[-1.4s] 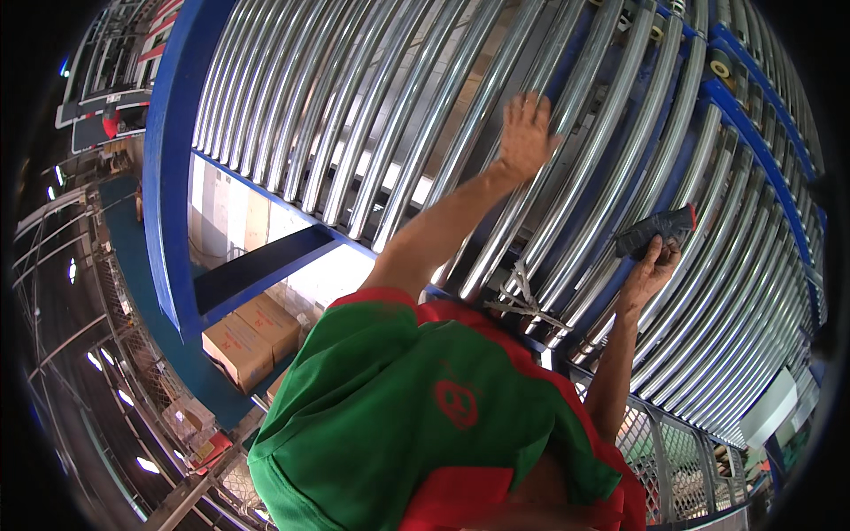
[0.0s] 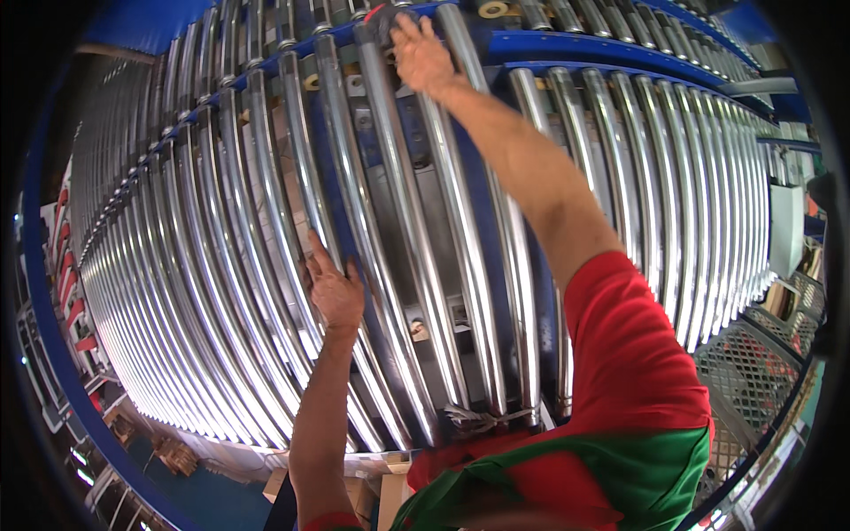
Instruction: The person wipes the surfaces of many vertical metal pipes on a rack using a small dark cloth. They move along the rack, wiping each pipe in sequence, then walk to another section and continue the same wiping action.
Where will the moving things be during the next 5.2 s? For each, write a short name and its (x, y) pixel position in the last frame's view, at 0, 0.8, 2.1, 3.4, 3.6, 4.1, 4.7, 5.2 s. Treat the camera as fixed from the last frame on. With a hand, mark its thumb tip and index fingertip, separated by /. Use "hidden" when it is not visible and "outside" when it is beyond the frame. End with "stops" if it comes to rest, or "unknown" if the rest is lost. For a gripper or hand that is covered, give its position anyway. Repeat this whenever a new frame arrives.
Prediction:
dark gray glove with red cuff used as a wiping cloth: (385, 24) (462, 144) (456, 68) (588, 186) (601, 119) outside (561, 11) (547, 24)
left hand: (346, 261)/(307, 234) (346, 260)/(307, 233) (343, 259)/(303, 231) (337, 259)/(301, 231) (336, 261)/(300, 232) (333, 268)/(300, 238) stops
right hand: (396, 52)/(392, 34) (478, 185)/(480, 147) (471, 108)/(471, 75) (589, 205)/(603, 177) (600, 151)/(613, 125) (539, 11)/outside (560, 19)/(561, 9) (568, 24)/(556, 11)

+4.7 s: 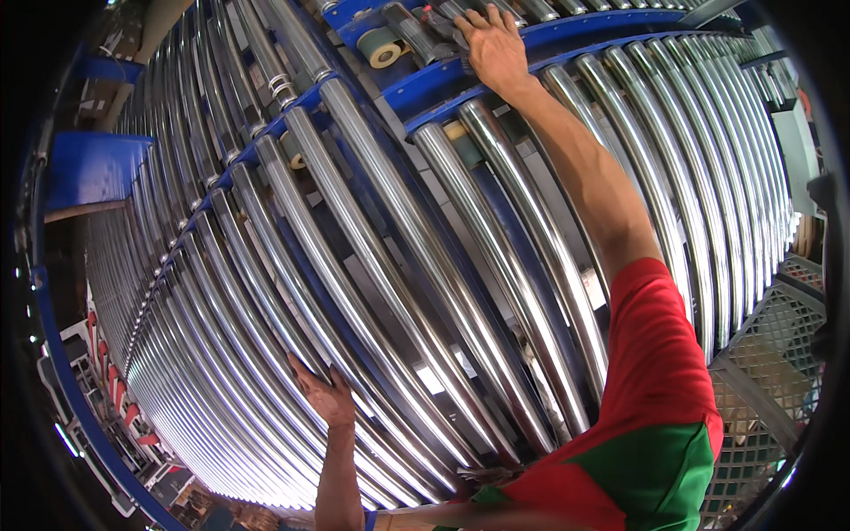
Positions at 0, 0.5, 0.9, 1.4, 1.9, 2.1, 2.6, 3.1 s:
dark gray glove with red cuff used as a wiping cloth: (458, 20) (451, 42) outside outside (532, 122) (563, 241) (538, 480) (556, 485)
left hand: (329, 372)/(288, 357) (329, 369)/(291, 359) (328, 369)/(288, 357) (328, 363)/(289, 355) (333, 357)/(288, 344) (330, 349)/(284, 338) (388, 379)/(345, 359) (550, 479)/(557, 468)
right hand: (460, 30)/(458, 16) (472, 32)/(455, 21) (498, 7)/outside (490, 19)/outside (564, 102)/(549, 91) (605, 238)/(590, 231) (540, 479)/(532, 476) (561, 496)/(567, 483)

